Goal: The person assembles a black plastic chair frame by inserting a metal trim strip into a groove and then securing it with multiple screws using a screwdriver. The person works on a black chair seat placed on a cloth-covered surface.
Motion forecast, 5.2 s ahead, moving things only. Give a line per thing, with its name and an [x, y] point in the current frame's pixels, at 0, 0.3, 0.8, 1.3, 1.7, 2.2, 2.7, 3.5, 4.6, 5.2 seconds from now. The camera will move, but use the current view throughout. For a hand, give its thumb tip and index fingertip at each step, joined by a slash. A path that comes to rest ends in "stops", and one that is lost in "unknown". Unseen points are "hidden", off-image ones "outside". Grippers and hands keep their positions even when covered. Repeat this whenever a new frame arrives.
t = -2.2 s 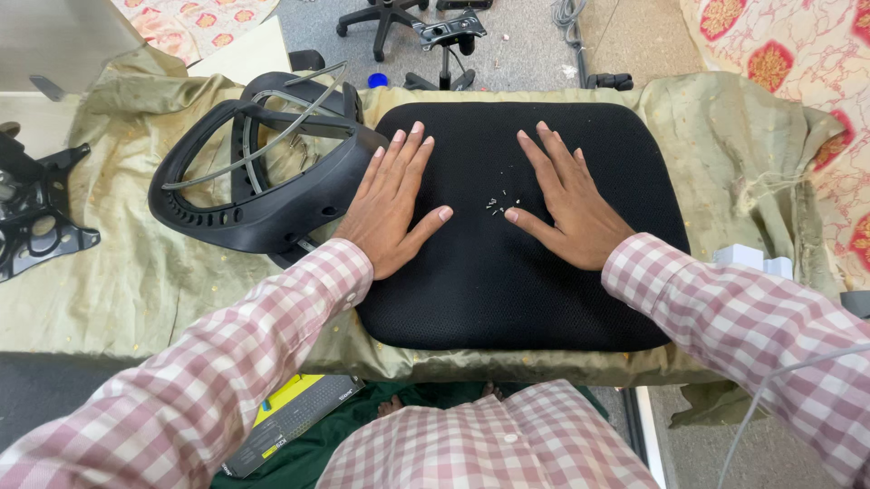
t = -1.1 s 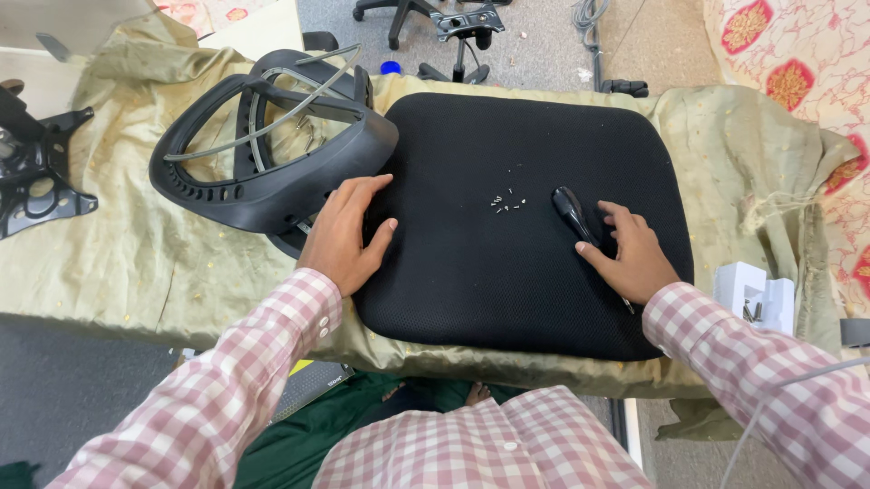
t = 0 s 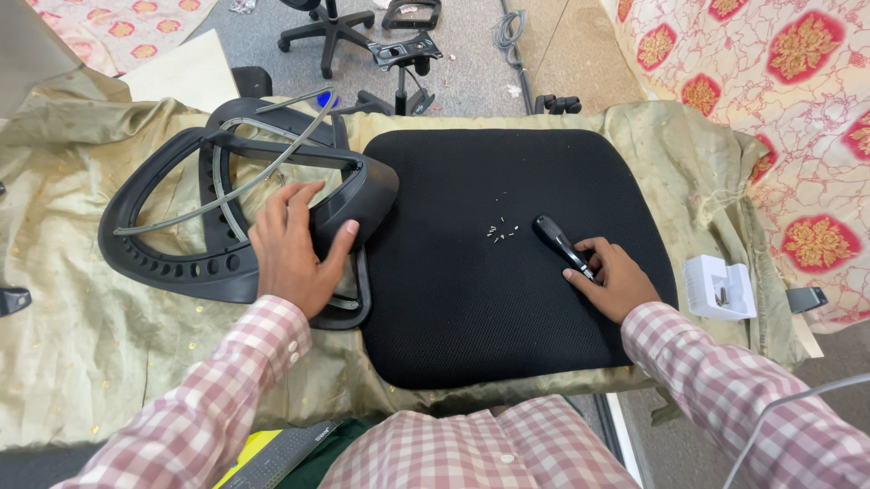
black plastic armrest frame: [242, 265] [251, 240] [247, 239] [240, 234] [249, 230] [366, 263] [442, 270] [435, 282] [473, 296] [473, 296]
curved metal trim strip: [252, 183] [264, 174] [289, 213] [302, 213] [331, 215] [392, 253] [461, 247] [442, 257] [563, 160] [401, 177]
black-handled screwdriver: [571, 254] [571, 253] [585, 245] [583, 253] [575, 256] [596, 266] [653, 252] [705, 275] stops
left hand: [350, 230]/[317, 185] [296, 191]/[267, 158] [342, 235]/[291, 208] [342, 269]/[295, 230] [366, 267]/[330, 219] [458, 332]/[471, 278] [519, 350]/[539, 298] [511, 343]/[522, 298] [510, 186]/[510, 162] [356, 105]/[350, 105]
right hand: [566, 274]/[579, 249] [558, 274]/[578, 255] [565, 271]/[576, 261] [563, 275]/[574, 271] [561, 273]/[573, 269] [578, 276]/[589, 267] [615, 268]/[630, 262] [574, 304]/[573, 278] [678, 216]/[745, 147] [556, 273]/[568, 216]

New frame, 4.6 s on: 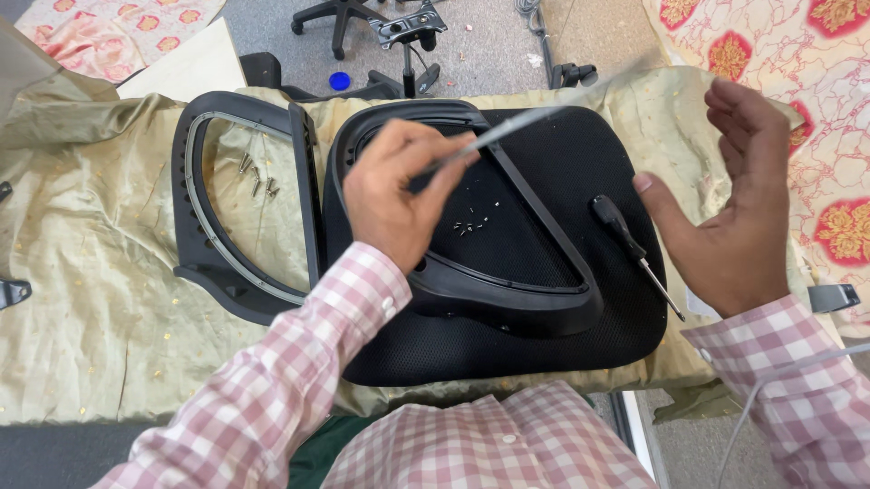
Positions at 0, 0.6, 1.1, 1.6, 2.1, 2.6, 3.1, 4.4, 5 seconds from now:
black plastic armrest frame: [435, 278] [435, 278] [435, 278] [435, 278] [435, 278] [419, 272] [422, 269] [406, 256] [432, 257]
curved metal trim strip: [503, 129] [361, 152] [388, 228] [394, 229] [399, 228] [399, 235] [401, 232] [392, 219] [398, 215]
left hand: [470, 159]/[467, 133] [311, 79]/[311, 79] [386, 196]/[379, 200] [381, 198]/[376, 205] [385, 201]/[379, 209] [422, 235]/[368, 204] [433, 254]/[377, 206] [505, 282]/[507, 272] [518, 281]/[528, 279]
right hand: [651, 188]/[721, 108] [526, 250]/[540, 190] [520, 278]/[512, 267] [519, 306]/[511, 286] [531, 295]/[521, 281] [530, 295]/[522, 284] [534, 290]/[530, 280] [543, 290]/[539, 280] [601, 292]/[600, 279]

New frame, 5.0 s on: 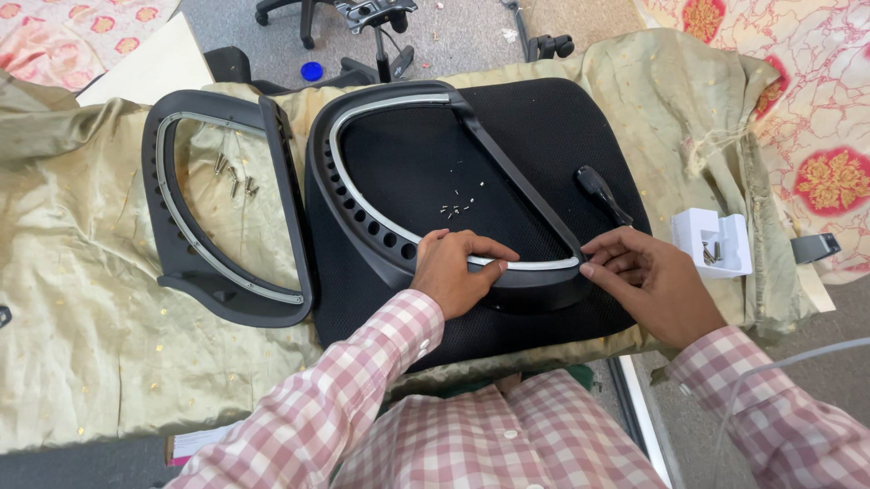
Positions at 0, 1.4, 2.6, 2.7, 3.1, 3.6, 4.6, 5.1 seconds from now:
black-handled screwdriver: [609, 204] [588, 275] [483, 250] [459, 278] [436, 279] [421, 265] [426, 276] [434, 231]
left hand: [503, 267]/[513, 264] [503, 268]/[512, 269] [410, 232]/[352, 182] [397, 223]/[355, 186] [390, 224]/[361, 193] [391, 232]/[364, 203] [388, 237]/[376, 213] [391, 233]/[357, 190]
right hand: [588, 272]/[586, 258] [632, 321]/[623, 335] [541, 291]/[538, 306] [516, 294]/[520, 312] [499, 297]/[502, 318] [495, 290]/[498, 316] [503, 304]/[506, 327] [503, 252]/[491, 271]

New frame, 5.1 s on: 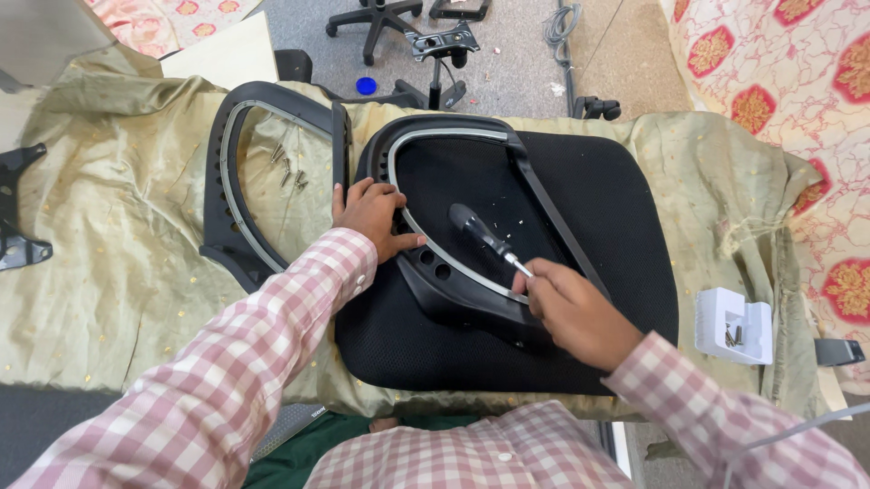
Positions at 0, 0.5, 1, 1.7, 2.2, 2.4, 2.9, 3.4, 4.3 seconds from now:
black plastic armrest frame: [442, 276] [445, 273] [451, 284] [444, 298] [447, 297] [448, 298] [453, 294] [458, 287] [454, 294]
curved metal trim strip: [417, 230] [418, 224] [424, 239] [421, 253] [423, 254] [424, 256] [430, 252] [431, 241] [433, 256]
black-handled screwdriver: [495, 244] [458, 109] [478, 140] [520, 171] [499, 94] [482, 155] [481, 158] [422, 166] [499, 150]
left hand: [424, 244]/[400, 199] [419, 250]/[393, 159] [424, 248]/[397, 152] [414, 257]/[421, 146] [416, 258]/[422, 146] [419, 260]/[413, 148] [418, 257]/[407, 153] [432, 252]/[399, 214] [434, 258]/[405, 213]
right hand: [534, 283]/[518, 297] [491, 156]/[488, 166] [511, 153]/[507, 170] [556, 201]/[553, 215] [538, 158]/[536, 182] [510, 182]/[518, 212] [506, 182]/[518, 213] [459, 173]/[475, 203] [527, 173]/[540, 201]

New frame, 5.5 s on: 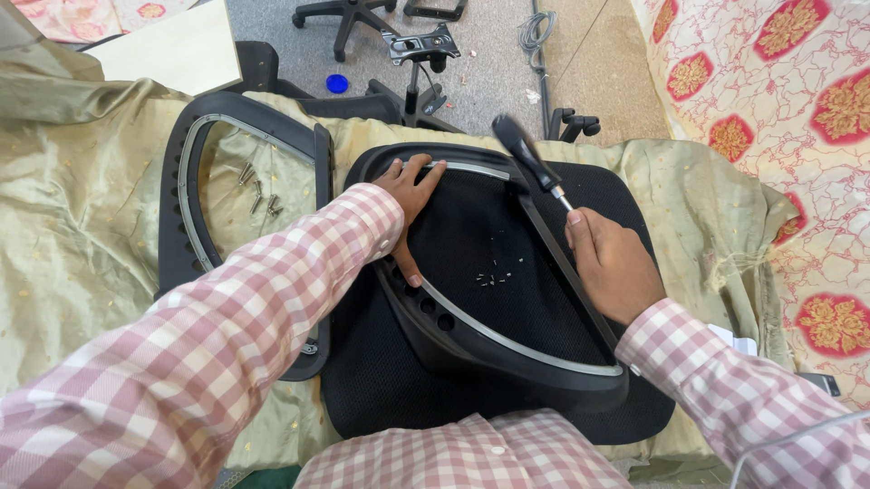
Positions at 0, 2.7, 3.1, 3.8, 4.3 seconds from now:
black plastic armrest frame: [444, 325] [456, 308] [450, 307] [438, 269] [431, 281]
curved metal trim strip: [424, 283] [434, 261] [430, 261] [424, 234] [413, 241]
black-handled screwdriver: [537, 167] [600, 265] stops
right hand: [576, 220]/[579, 253] [506, 376]/[506, 299] [506, 381]/[493, 295] [497, 374]/[525, 315] [510, 344]/[529, 321]

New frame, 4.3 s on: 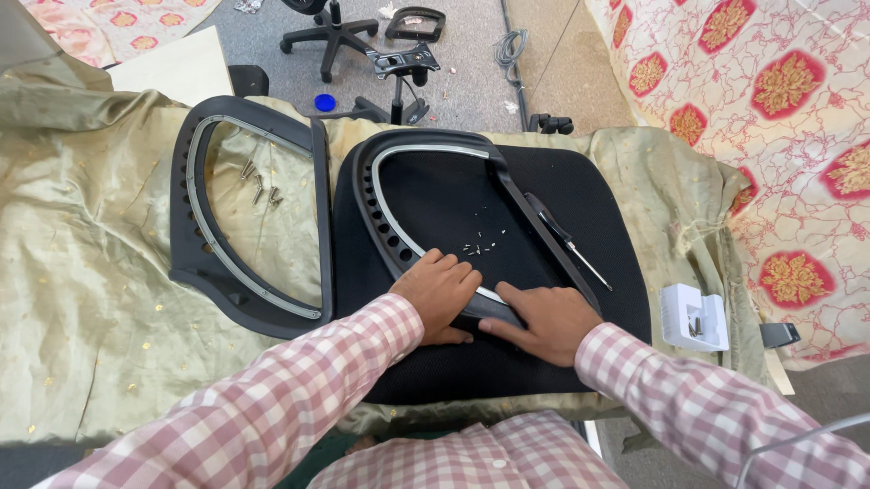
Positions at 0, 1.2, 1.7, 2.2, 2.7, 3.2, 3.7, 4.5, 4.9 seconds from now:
black plastic armrest frame: [415, 265] [495, 225] [576, 213] [597, 168] [562, 209] [526, 242] [513, 244] [504, 257] [506, 255]
curved metal trim strip: [394, 227] [461, 166] [509, 133] [527, 114] hidden hidden hidden hidden hidden
black-handled screwdriver: [564, 240] [573, 229] [591, 228] [611, 226] [633, 224] [572, 248] [561, 254] [558, 211] [540, 194]
left hand: [467, 342]/[466, 283] [509, 290]/[518, 223] [544, 247]/[542, 187] [530, 174]/[533, 140] [448, 181]/[452, 187] [443, 243]/[401, 196] [496, 259]/[490, 262] [493, 255]/[490, 264] [493, 252]/[480, 254]
right hand: [491, 316]/[509, 296] [591, 247]/[558, 263] [582, 231]/[516, 238] [585, 189]/[537, 185] [537, 258]/[546, 242] [501, 291]/[535, 270] [491, 290]/[500, 278] [516, 209]/[508, 208] [506, 211]/[503, 214]

